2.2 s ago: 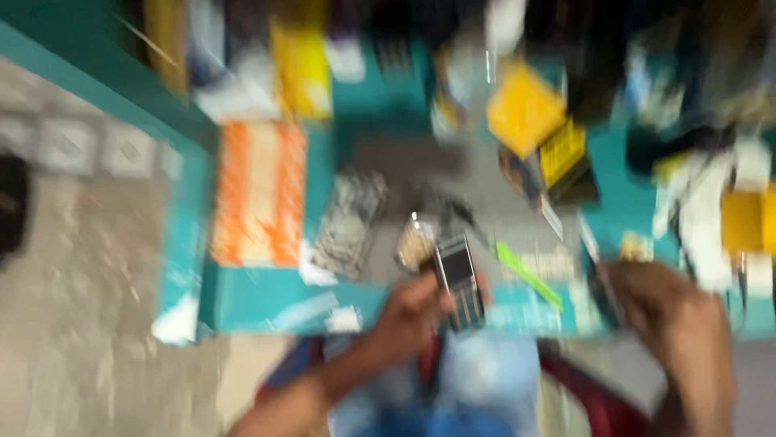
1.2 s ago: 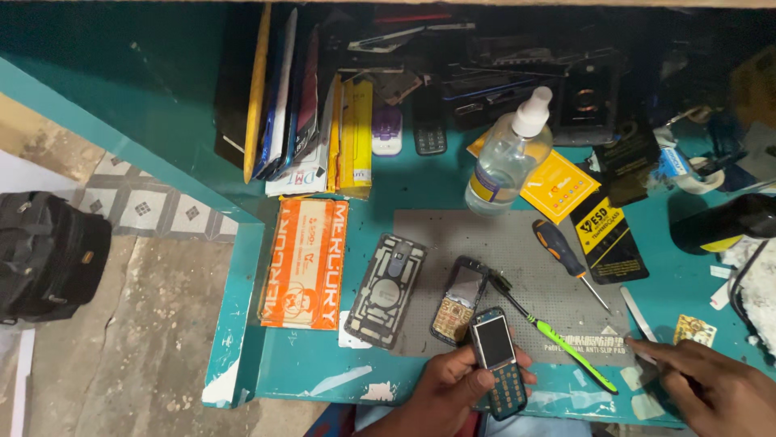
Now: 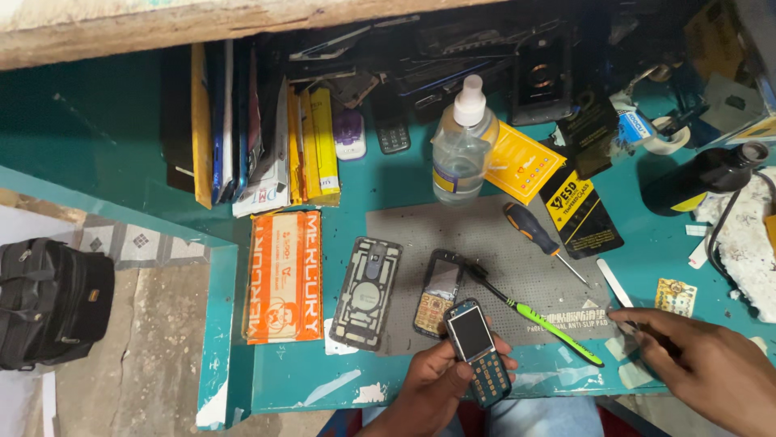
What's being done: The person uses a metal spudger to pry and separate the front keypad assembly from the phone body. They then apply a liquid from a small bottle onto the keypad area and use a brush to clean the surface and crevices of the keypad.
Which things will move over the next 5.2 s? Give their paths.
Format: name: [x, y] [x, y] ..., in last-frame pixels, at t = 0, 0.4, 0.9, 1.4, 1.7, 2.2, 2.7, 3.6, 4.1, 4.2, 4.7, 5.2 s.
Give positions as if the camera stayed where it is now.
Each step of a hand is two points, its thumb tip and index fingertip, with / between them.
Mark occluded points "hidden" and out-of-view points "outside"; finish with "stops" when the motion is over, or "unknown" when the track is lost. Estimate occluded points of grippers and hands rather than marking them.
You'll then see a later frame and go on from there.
keypad phone body with screen and exposed board: [478, 353] [473, 340] [442, 351] [469, 354] [477, 357] [478, 359] [480, 359] stops
flat metal spudger blade: [614, 318] [604, 297] [576, 312] [544, 395] [508, 406] stops
left hand: [462, 363]/[489, 327] [464, 359]/[484, 316] [435, 374]/[453, 327] [460, 378]/[480, 335] [468, 380]/[488, 341] [472, 384]/[493, 358] [475, 382]/[495, 356] [474, 388]/[494, 358] [476, 390]/[498, 368] [475, 390]/[496, 362] stops
right hand: [646, 344]/[625, 317] [630, 322]/[610, 298] [589, 319]/[575, 295] [569, 394]/[560, 382] [532, 405]/[525, 395] [526, 407]/[519, 397] [524, 404]/[520, 394] [527, 406]/[522, 398] [524, 407]/[521, 399] stops

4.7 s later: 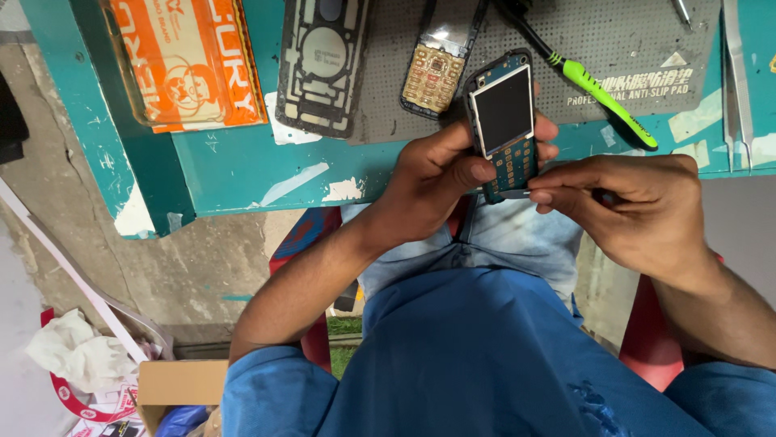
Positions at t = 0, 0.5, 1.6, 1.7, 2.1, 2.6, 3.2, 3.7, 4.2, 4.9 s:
keypad phone body with screen and exposed board: [503, 126] [504, 128] [489, 120] [497, 118] [489, 119] [493, 122] stops
flat metal spudger blade: [520, 193] [518, 193] [674, 90] [692, 78] [695, 61] [695, 65] [703, 64] [687, 82] [726, 60] [723, 83]
left hand: [488, 170]/[524, 126] [493, 173]/[526, 124] [475, 163]/[514, 112] [481, 161]/[519, 107] stops
right hand: [546, 186]/[544, 176] [544, 184]/[541, 177] [639, 127]/[639, 121] [707, 84]/[711, 75] [724, 75]/[735, 66] [715, 78]/[726, 74] [732, 85]/[732, 80] [714, 105]/[705, 86] [762, 91]/[768, 69] [760, 77]/outside

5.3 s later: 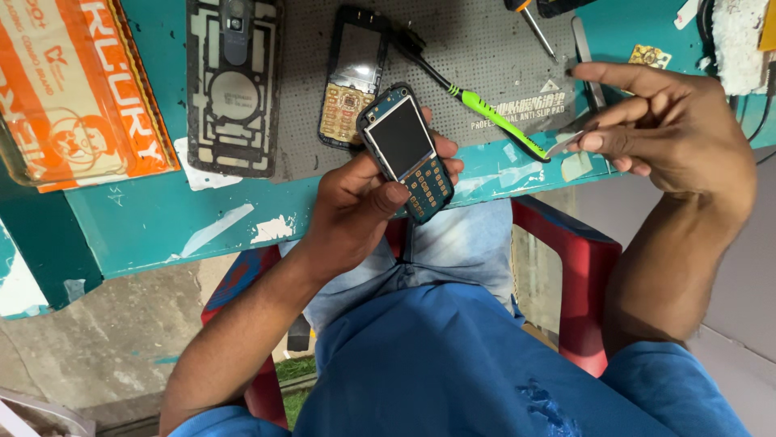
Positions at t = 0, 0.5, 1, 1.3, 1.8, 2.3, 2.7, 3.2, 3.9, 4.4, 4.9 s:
keypad phone body with screen and exposed board: [405, 154] [406, 153] [405, 154] [405, 152] [403, 152] [404, 152] [402, 154] [405, 151] [396, 178] [428, 259] [407, 234]
flat metal spudger blade: [570, 143] [555, 144] [547, 146] [545, 146] [543, 165] [579, 127] [617, 57] [636, 47] hidden hidden hidden
clear spray bottle with white nozzle: hidden hidden hidden hidden hidden hidden hidden hidden outside outside [635, 289]
left hand: [399, 195]/[427, 135] [400, 192]/[426, 132] [400, 194]/[425, 130] [399, 194]/[424, 132] [395, 194]/[423, 135] [397, 193]/[423, 131] [395, 191]/[423, 125] [397, 186]/[428, 119] [381, 202]/[404, 139] [416, 269]/[431, 227] [399, 249]/[405, 201]
right hand: [592, 136]/[584, 72] [581, 134]/[584, 66] [569, 136]/[589, 46] [569, 141]/[584, 51] [567, 159]/[583, 67] [604, 121]/[615, 72] [649, 52]/[654, 48] [680, 46]/[678, 41] [555, 88]/[640, 12] [373, 78]/outside [576, 271]/[753, 133]

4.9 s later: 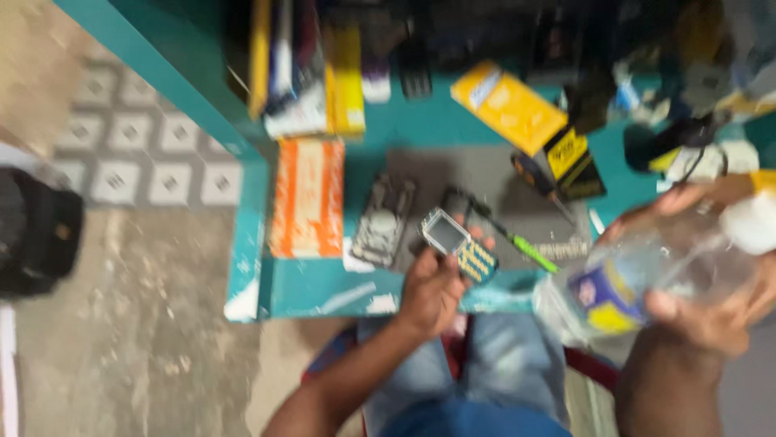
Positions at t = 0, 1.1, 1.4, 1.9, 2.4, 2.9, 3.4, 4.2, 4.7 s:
keypad phone body with screen and exposed board: [460, 246] [481, 191] [476, 187] [478, 185] [477, 184] [479, 190] stops
clear spray bottle with white nozzle: [649, 269] [529, 297] [526, 294] [529, 293] [539, 298] [537, 313] [532, 310] [540, 302] [545, 299]
left hand: [454, 257]/[460, 221] [486, 226]/[489, 156] [481, 224]/[485, 152] [483, 222]/[485, 153] [479, 218]/[485, 150] [473, 214]/[491, 148] [471, 218]/[488, 148] [473, 224]/[488, 152] [476, 228]/[488, 155]
right hand: [606, 276]/[740, 188] [496, 273]/[549, 213] [490, 271]/[536, 214] [490, 272]/[539, 219] [495, 277]/[547, 225] [497, 277]/[552, 233] [496, 274]/[556, 238] [503, 266]/[565, 230] [505, 260]/[570, 225]

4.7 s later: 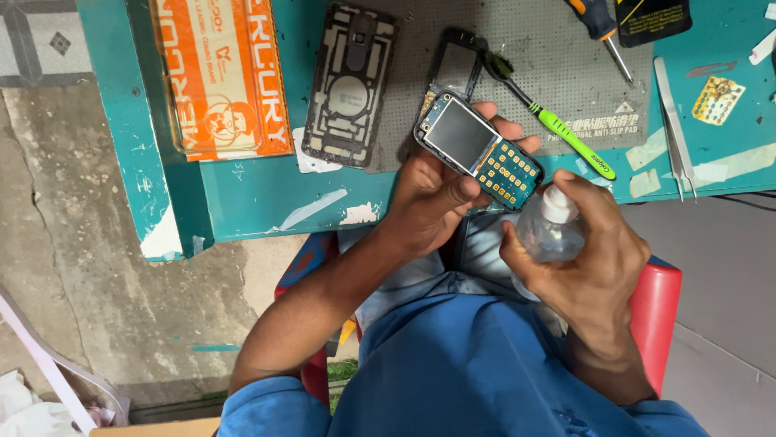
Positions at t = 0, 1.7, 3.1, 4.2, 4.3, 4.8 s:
clear spray bottle with white nozzle: [549, 237] outside hidden hidden hidden hidden
green and black toothbrush: [548, 118] [548, 118] [603, 158] [611, 123] [599, 140] [598, 139]
left hand: [476, 184]/[486, 113] [461, 175]/[480, 109] [476, 178]/[494, 109] stops

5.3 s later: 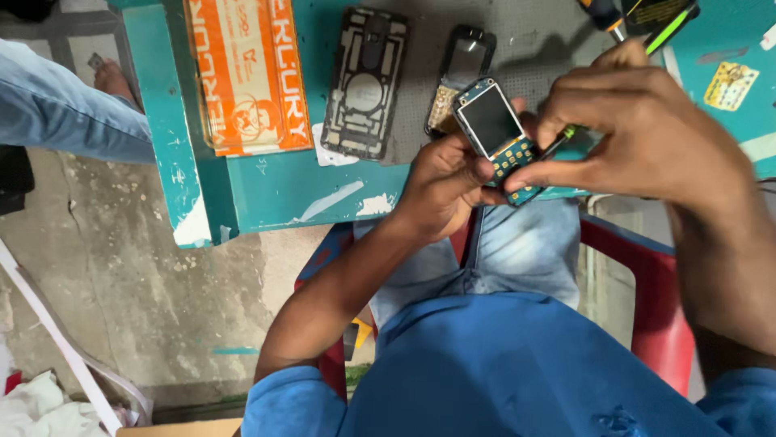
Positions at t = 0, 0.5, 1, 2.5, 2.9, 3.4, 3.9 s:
keypad phone body with screen and exposed board: [498, 141] [511, 142] [504, 137] [472, 114] [474, 120] [500, 129] [494, 134]
green and black toothbrush: [588, 113] [570, 111] [571, 108] [600, 121] [600, 111] [572, 90] [577, 90]
left hand: [486, 156]/[509, 109] [488, 158]/[508, 146] [485, 162]/[509, 141] [475, 144]/[476, 84] [472, 148]/[479, 88] [479, 146]/[508, 123] [483, 142]/[505, 111]
right hand: [532, 176]/[563, 131] [520, 199]/[526, 141] [547, 190]/[555, 142] [521, 145]/[562, 125] [521, 162]/[556, 133] [512, 176]/[527, 132] [517, 148]/[543, 112]

